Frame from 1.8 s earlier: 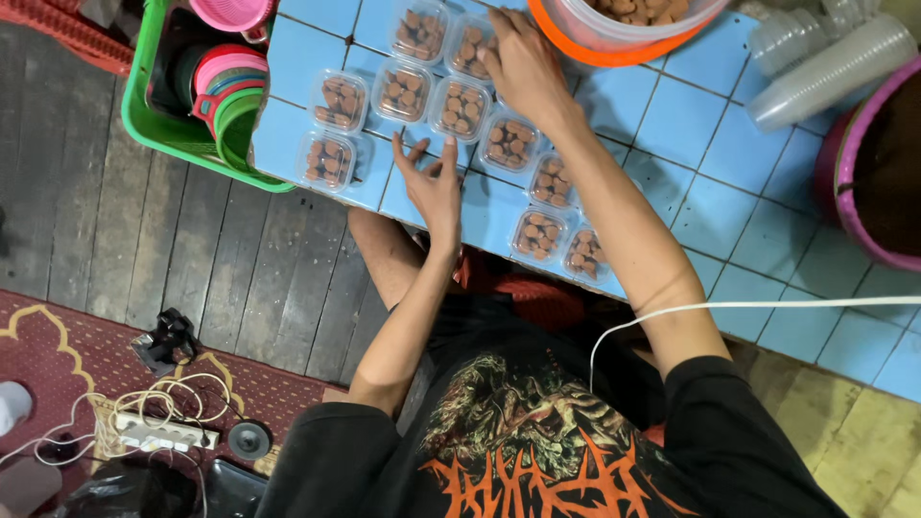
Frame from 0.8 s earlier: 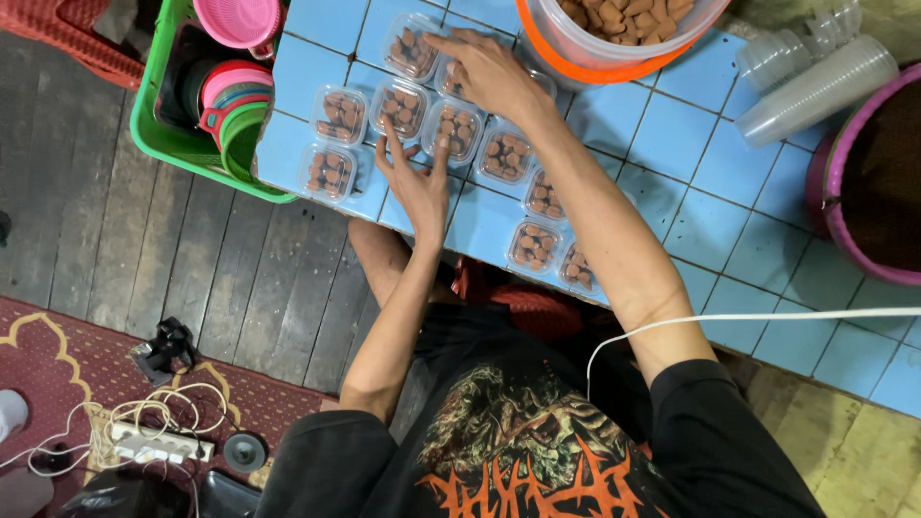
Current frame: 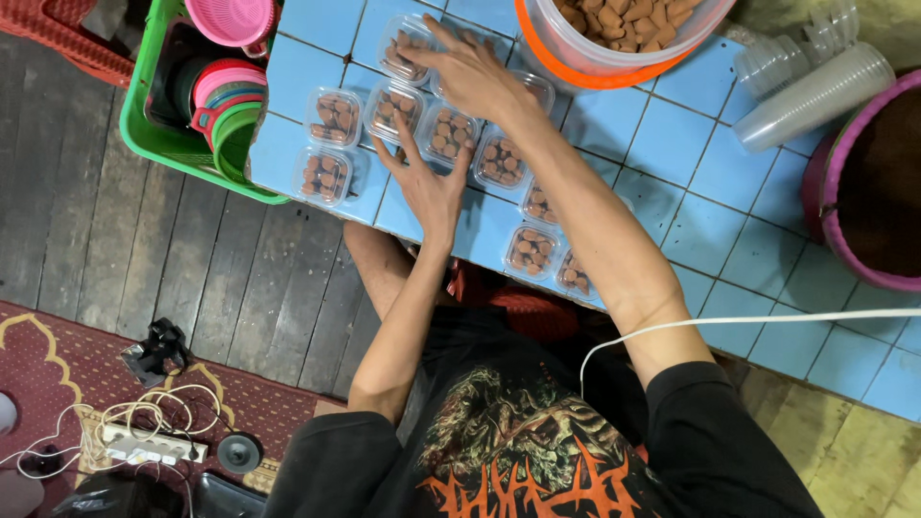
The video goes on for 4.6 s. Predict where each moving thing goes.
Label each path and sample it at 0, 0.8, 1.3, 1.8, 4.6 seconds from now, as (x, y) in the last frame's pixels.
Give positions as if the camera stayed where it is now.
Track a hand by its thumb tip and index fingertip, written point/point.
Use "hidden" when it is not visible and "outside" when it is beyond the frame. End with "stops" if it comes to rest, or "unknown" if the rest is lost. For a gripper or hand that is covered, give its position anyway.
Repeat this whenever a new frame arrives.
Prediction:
clear lidded snack box: (324, 176) (324, 176) (325, 177) (327, 181) (378, 106)
left hand: (468, 142)/(393, 115) (430, 178)/(348, 158) (363, 189)/(293, 171) (350, 193)/(301, 175) (414, 141)/(343, 116)
right hand: (451, 72)/(401, 45) (445, 57)/(422, 20) (338, 142)/(328, 98) (318, 146)/(329, 99) unknown

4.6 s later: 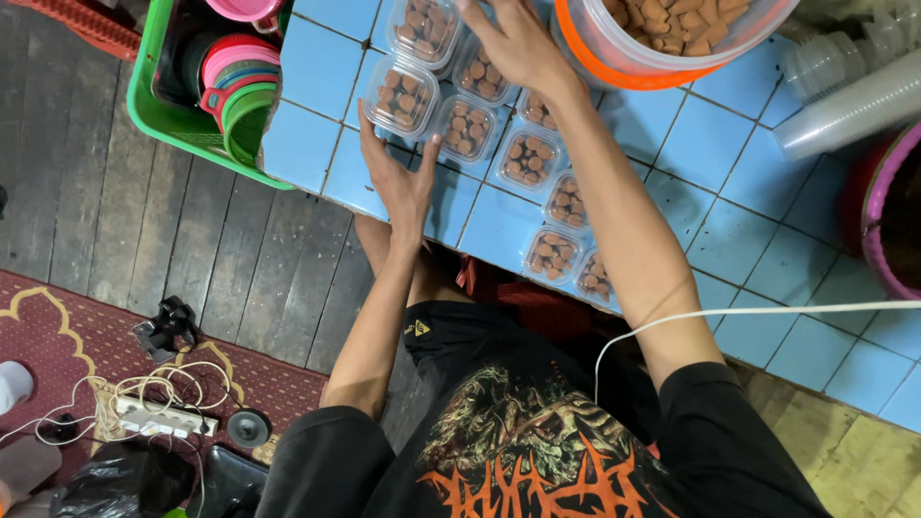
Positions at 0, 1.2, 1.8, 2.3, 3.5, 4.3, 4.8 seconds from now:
clear lidded snack box: (528, 160) (529, 161) (529, 178) (464, 150) (464, 130) stops
clear lidded snack box: (543, 107) (549, 97) (551, 99) (511, 65) (493, 61) stops
left hand: (436, 134)/(362, 106) (537, 180)/(497, 166) (529, 195)/(500, 180) (458, 167)/(432, 165) (465, 156)/(420, 148) (467, 166)/(419, 153) (563, 289)/(518, 227)

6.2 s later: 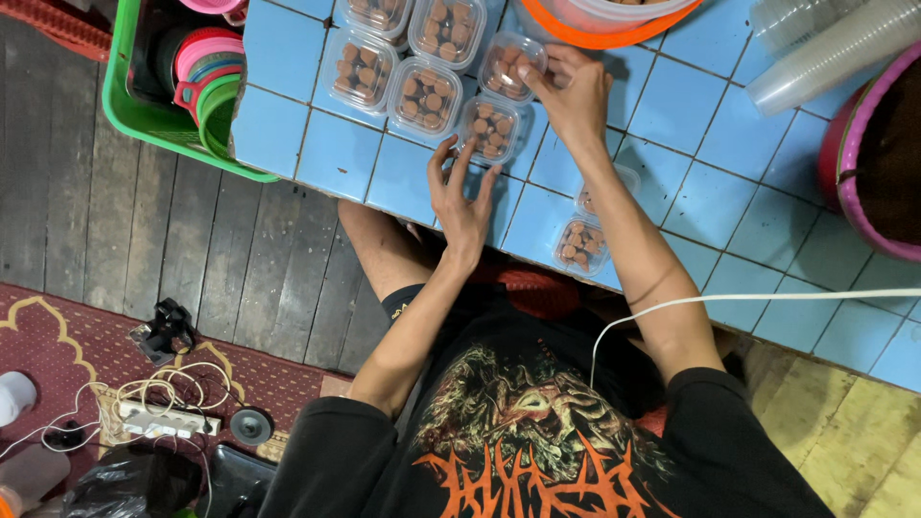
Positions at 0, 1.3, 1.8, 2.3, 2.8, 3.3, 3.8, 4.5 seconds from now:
clear lidded snack box: (581, 245) (587, 246) (585, 246) (569, 239) (510, 163) (493, 139) (494, 133) (494, 129)
clear lidded snack box: (602, 191) (613, 193) (616, 196) (619, 177) (563, 96) (520, 62) (513, 55) (514, 57)
left hand: (492, 165)/(475, 140) (596, 279)/(560, 215) (590, 268)/(572, 222) (572, 258)/(547, 217) (522, 189)/(480, 156) (504, 166)/(463, 135) (503, 161)/(463, 132) (515, 160)/(452, 134)
right hand: (520, 69)/(541, 51) (610, 186)/(626, 156) (605, 188)/(618, 167) (618, 160)/(629, 147) (570, 78)/(574, 78) (533, 44)/(554, 65) (527, 36)/(543, 59) (531, 60)/(548, 59)

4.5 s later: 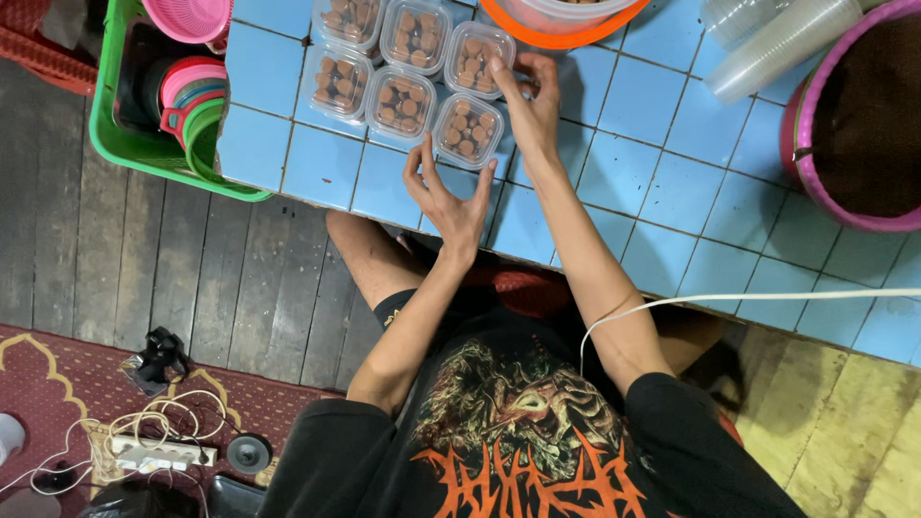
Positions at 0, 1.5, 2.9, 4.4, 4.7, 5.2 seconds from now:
clear lidded snack box: (468, 129) (465, 126) (497, 122) stops
clear lidded snack box: (481, 60) (482, 62) (522, 58) stops
tall stack of plastic cups: (784, 48) (784, 48) (792, 68) (721, 136) stops
left hand: (490, 158)/(428, 136) (486, 160)/(428, 138) (713, 117)/(714, 89) (703, 174)/(674, 106) (708, 162)/(684, 103) (679, 161)/(668, 110)
right hand: (498, 64)/(515, 63) (502, 111)/(518, 80) (746, 87)/(798, 83) (644, 157)/(693, 150) (667, 173)/(703, 144) (656, 146)/(737, 117)

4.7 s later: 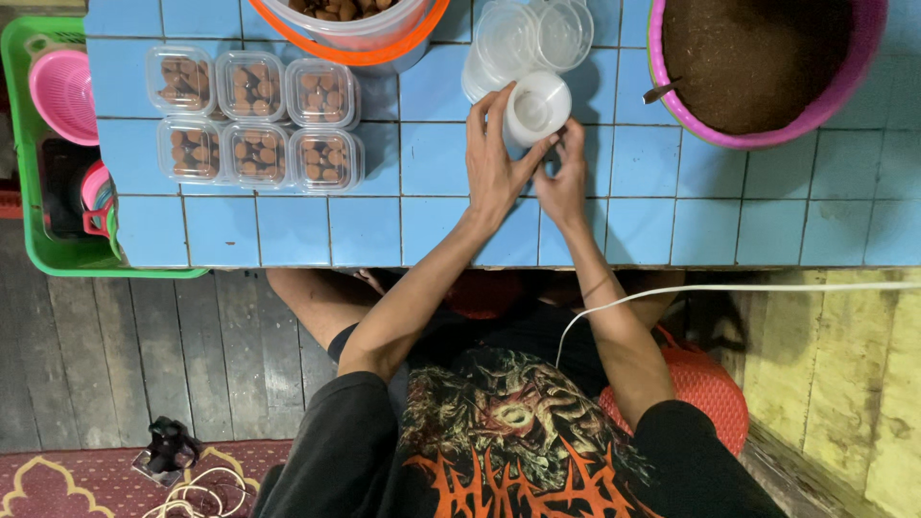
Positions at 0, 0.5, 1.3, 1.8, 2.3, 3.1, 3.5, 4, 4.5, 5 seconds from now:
tall stack of plastic cups: (537, 108) (535, 109) (536, 107) (581, 73) (576, 93) (569, 96) (570, 86) (577, 80) (578, 83) (579, 91)
clear plastic cup: hidden hidden hidden (515, 115) (495, 104) (494, 104) (493, 105) (493, 104) (482, 76) (544, 108)
left hand: (555, 134)/(513, 85) (540, 138)/(506, 94) (538, 141)/(503, 98) (532, 140)/(494, 97) (510, 132)/(471, 86) (516, 133)/(473, 84) (511, 130)/(476, 84) (512, 129)/(476, 85) (530, 119)/(498, 70) (573, 145)/(528, 76)
right hand: (538, 152)/(560, 115) (507, 132)/(564, 85) (511, 131)/(566, 86) (542, 101)/(628, 51) (546, 109)/(609, 81) (541, 115)/(606, 82) (551, 105)/(600, 75) (557, 101)/(612, 70) (556, 106)/(614, 74) (524, 131)/(584, 99)

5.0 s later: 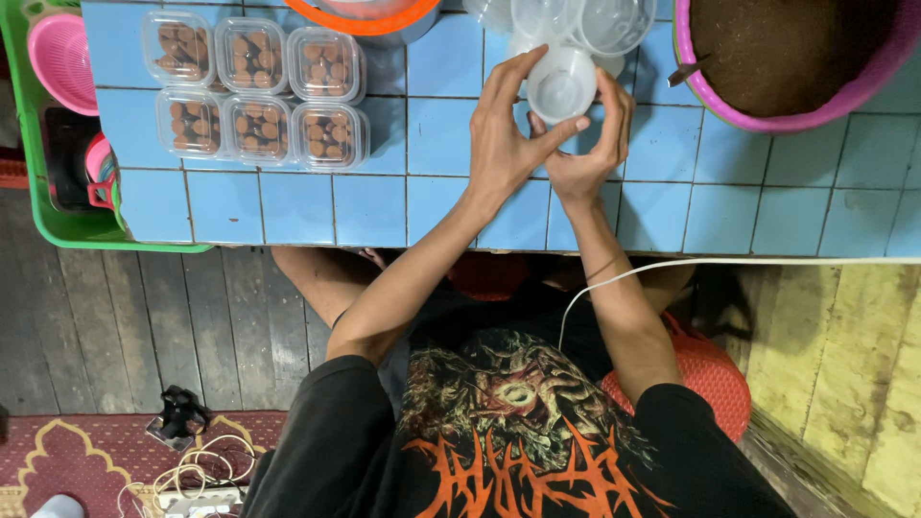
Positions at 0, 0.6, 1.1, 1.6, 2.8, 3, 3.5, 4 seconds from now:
clear plastic cup: (560, 83) (542, 80) (483, 128) (475, 143) (442, 125) stops
clear plastic cup: hidden (569, 139) (569, 137) (561, 156) (500, 134) stops
left hand: (589, 125)/(544, 49) (565, 110)/(517, 45) (503, 150)/(459, 101) (496, 167)/(454, 120) (476, 144)/(418, 112) (473, 149)/(412, 116) (493, 104)/(473, 77) (533, 76)/(501, 32)
right hand: (537, 108)/(603, 75) (530, 114)/(578, 86) (545, 153)/(584, 137) (536, 172)/(578, 160) (486, 157)/(526, 121) (529, 135)/(563, 115) (557, 27)/outside (539, 40)/(551, 36)

